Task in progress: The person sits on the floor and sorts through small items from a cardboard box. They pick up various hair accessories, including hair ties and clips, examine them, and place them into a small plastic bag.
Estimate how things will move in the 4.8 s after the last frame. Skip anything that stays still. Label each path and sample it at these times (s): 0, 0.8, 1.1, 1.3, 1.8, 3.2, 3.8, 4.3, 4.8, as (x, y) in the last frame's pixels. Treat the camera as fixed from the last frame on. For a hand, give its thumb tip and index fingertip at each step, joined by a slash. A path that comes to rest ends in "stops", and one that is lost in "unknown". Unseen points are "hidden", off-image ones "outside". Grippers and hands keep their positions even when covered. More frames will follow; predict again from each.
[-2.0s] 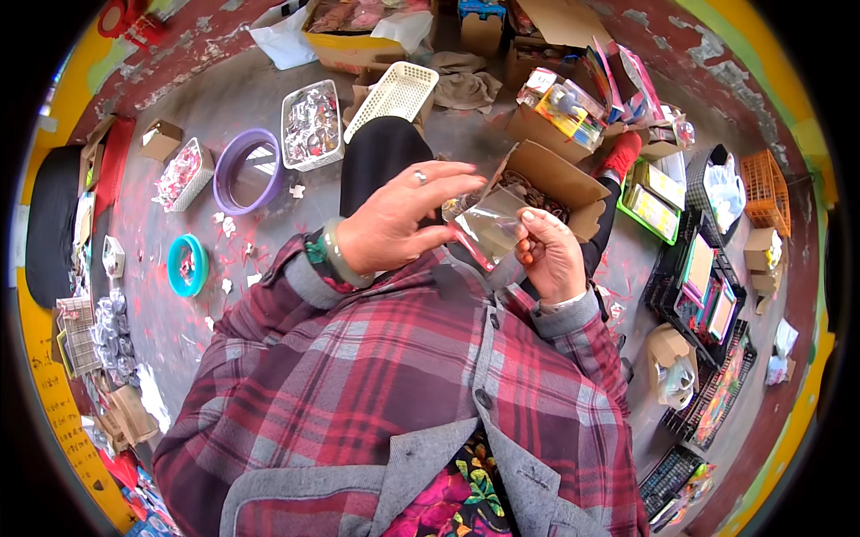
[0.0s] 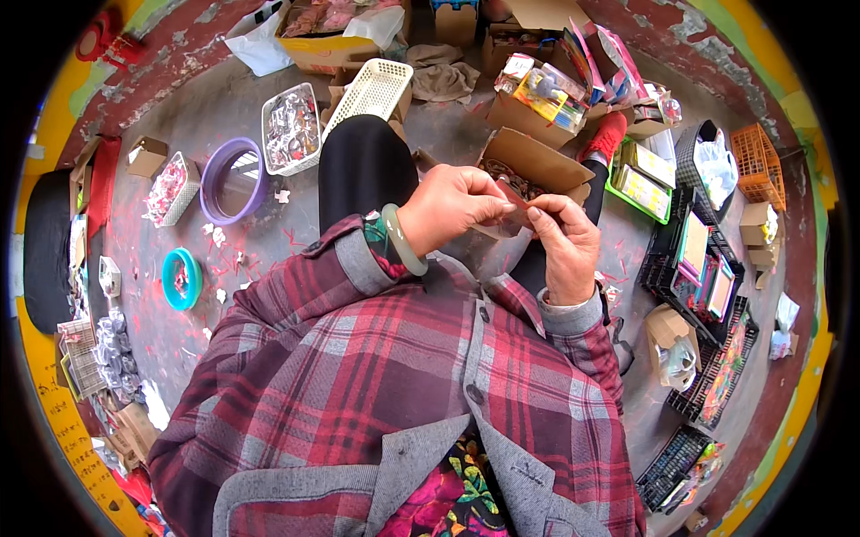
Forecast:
small clear plastic bag: (500, 219) (501, 171) (504, 224) (497, 249) (489, 246) (496, 251) (484, 254) (487, 254) (489, 259)
left hand: (508, 204)/(508, 208) (499, 221)/(519, 193) (507, 220)/(522, 190) (505, 229)/(512, 219) (482, 215)/(491, 215) (493, 229)/(496, 227) (492, 218)/(497, 215) (491, 238)/(497, 238) (491, 244)/(503, 238)
right hand: (535, 211)/(532, 205) (546, 199)/(531, 199) (533, 220)/(534, 212) (523, 229)/(526, 219) (512, 233)/(514, 224) (521, 230)/(523, 214) (501, 235)/(502, 227) (508, 235)/(510, 223) (509, 245)/(504, 236)

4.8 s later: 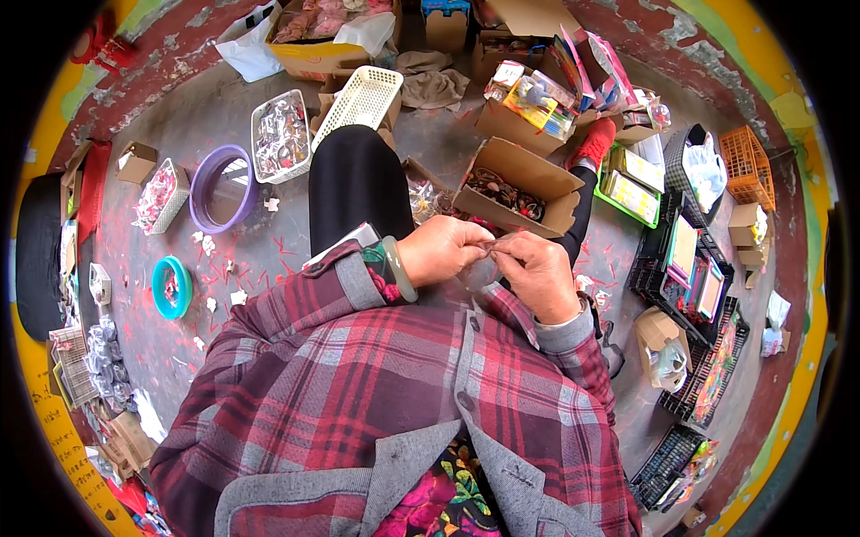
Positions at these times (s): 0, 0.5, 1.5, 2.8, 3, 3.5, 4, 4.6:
small clear plastic bag: (480, 270) (479, 270) (478, 259) (458, 211) (463, 211) (463, 211) (465, 215) (474, 227)
left hand: (482, 254)/(493, 248) (483, 255)/(496, 249) (482, 246)/(495, 227) (448, 190)/(460, 185) (449, 196)/(459, 187) (448, 197)/(459, 189) (454, 201)/(463, 195) (459, 216)/(473, 212)
right hand: (500, 256)/(495, 247) (498, 255)/(497, 251) (504, 241)/(499, 224) (570, 173)/(563, 163) (547, 202)/(540, 195) (530, 208)/(515, 199) (546, 195)/(544, 195) (562, 191)/(563, 191)

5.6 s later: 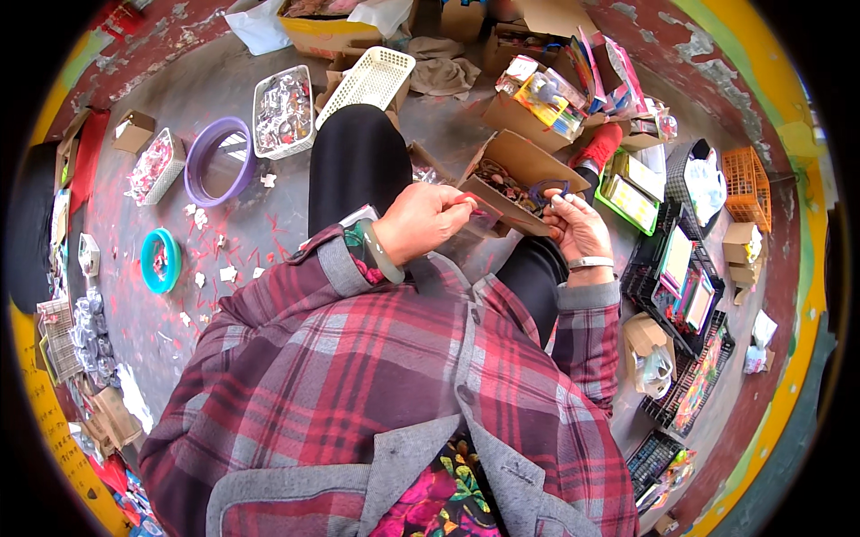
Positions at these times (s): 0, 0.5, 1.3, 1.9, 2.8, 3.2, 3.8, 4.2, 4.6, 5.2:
small clear plastic bag: (469, 227) (474, 237) (474, 244) (480, 246) (484, 238) (485, 238) (486, 239) (486, 240) (479, 239) (481, 229)
dark purple hair tie: (548, 196) (504, 191) (489, 211) (490, 217) (495, 215) (491, 224) (489, 226) stops
left hand: (467, 208)/(473, 208) (466, 216)/(470, 217) (476, 219)/(479, 226) (480, 224)/(488, 226) (485, 211)/(502, 209) (482, 208)/(499, 207) (486, 214)/(502, 209) (485, 210)/(500, 210) (484, 209)/(500, 212) (481, 196)/(501, 201)
right hand: (556, 202)/(550, 195) (501, 221)/(505, 204) (496, 223)/(494, 210) (509, 220)/(505, 209) (520, 223)/(497, 206) (519, 225)/(497, 207) (509, 223)/(504, 208) (507, 218)/(506, 204) (498, 223)/(493, 215) (500, 232)/(495, 206)

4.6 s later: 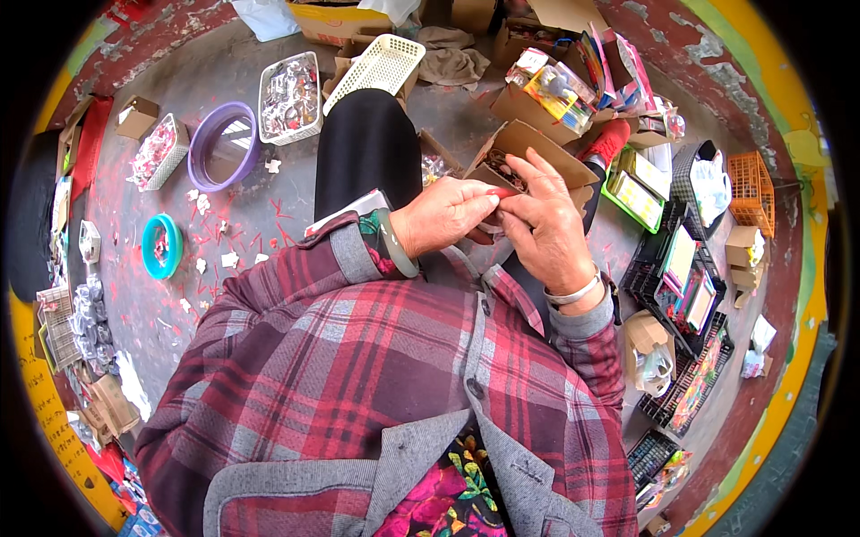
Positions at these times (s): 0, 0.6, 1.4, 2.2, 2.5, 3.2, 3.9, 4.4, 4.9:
small clear plastic bag: (490, 227) (493, 217) (504, 217) (501, 222) (497, 227) (505, 233) (500, 235) (504, 239) (508, 235)
dark purple hair tie: (492, 222) (495, 216) (504, 216) (502, 220) (497, 221) (502, 230) stops
right hand: (510, 212)/(505, 203) (512, 221)/(507, 195) (545, 194)/(531, 200) (532, 203)/(535, 194) (518, 207)/(521, 200) (570, 210)/(566, 204) (628, 307)/(626, 302) (637, 319)/(622, 310) (597, 320)/(604, 322)

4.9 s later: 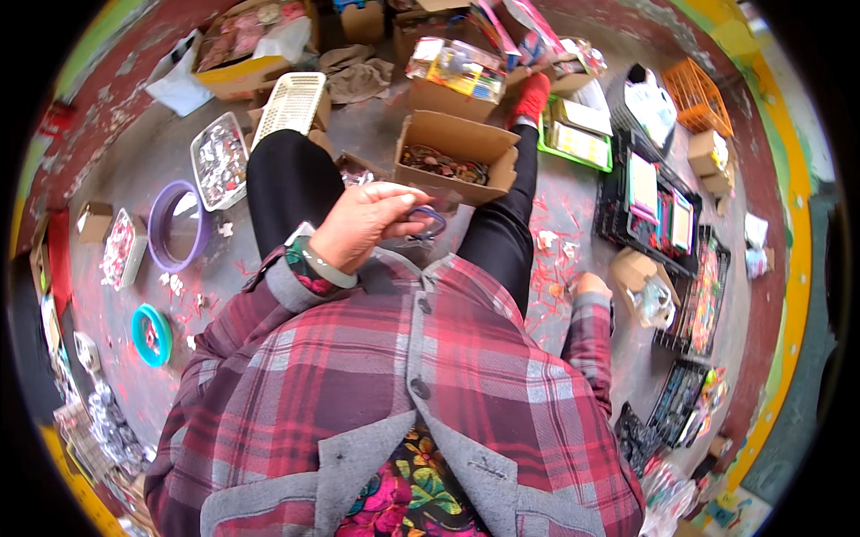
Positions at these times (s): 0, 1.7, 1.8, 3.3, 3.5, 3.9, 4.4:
left hand: (410, 196)/(425, 198) (415, 203)/(431, 199) (414, 203)/(431, 200) (420, 197)/(430, 205) (419, 197)/(430, 203) (424, 215)/(431, 214) (368, 227)/(382, 221)
right hand: (574, 273)/(582, 272) (454, 212)/(443, 203) (455, 212)/(443, 205) (445, 211)/(441, 206) (451, 210)/(446, 205) (448, 218)/(448, 214) (435, 219)/(431, 214)

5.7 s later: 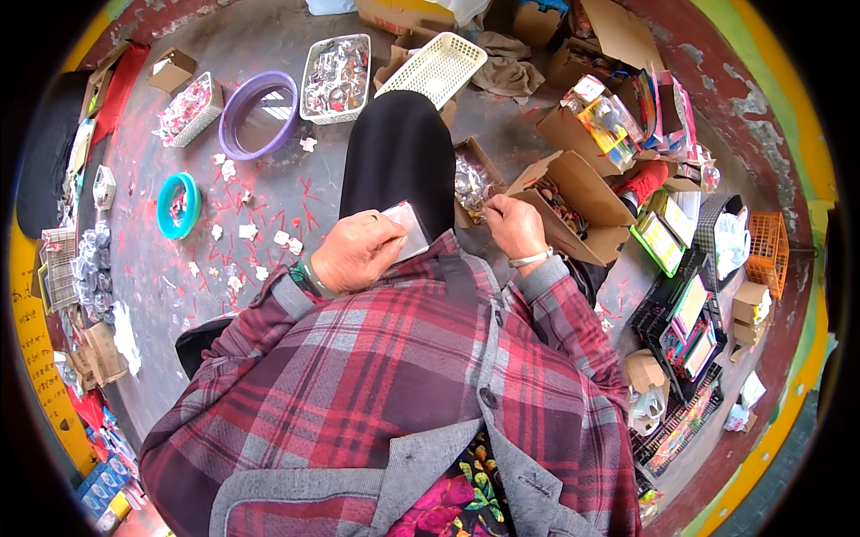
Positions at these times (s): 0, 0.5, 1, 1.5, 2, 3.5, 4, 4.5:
banded stack of clear plastic bags: (396, 234) (397, 238) (396, 240) (396, 241) (399, 241) (428, 252) hidden hidden
small clear plastic bag: hidden hidden hidden hidden hidden (541, 176) (577, 184) (554, 214)
left hand: (397, 240)/(398, 237) (361, 216)/(353, 208) (379, 238)/(371, 232) (380, 236)/(371, 233) (383, 250)/(376, 232) (490, 190)/(493, 177) (542, 163)/(556, 172) (548, 188)/(555, 194)
right hand: (488, 209)/(489, 208) (460, 230)/(461, 228) (439, 237)/(452, 237) (438, 242)/(445, 236) (443, 240)/(433, 232) (572, 211)/(565, 205) (584, 226)/(579, 222) (569, 243)/(574, 213)

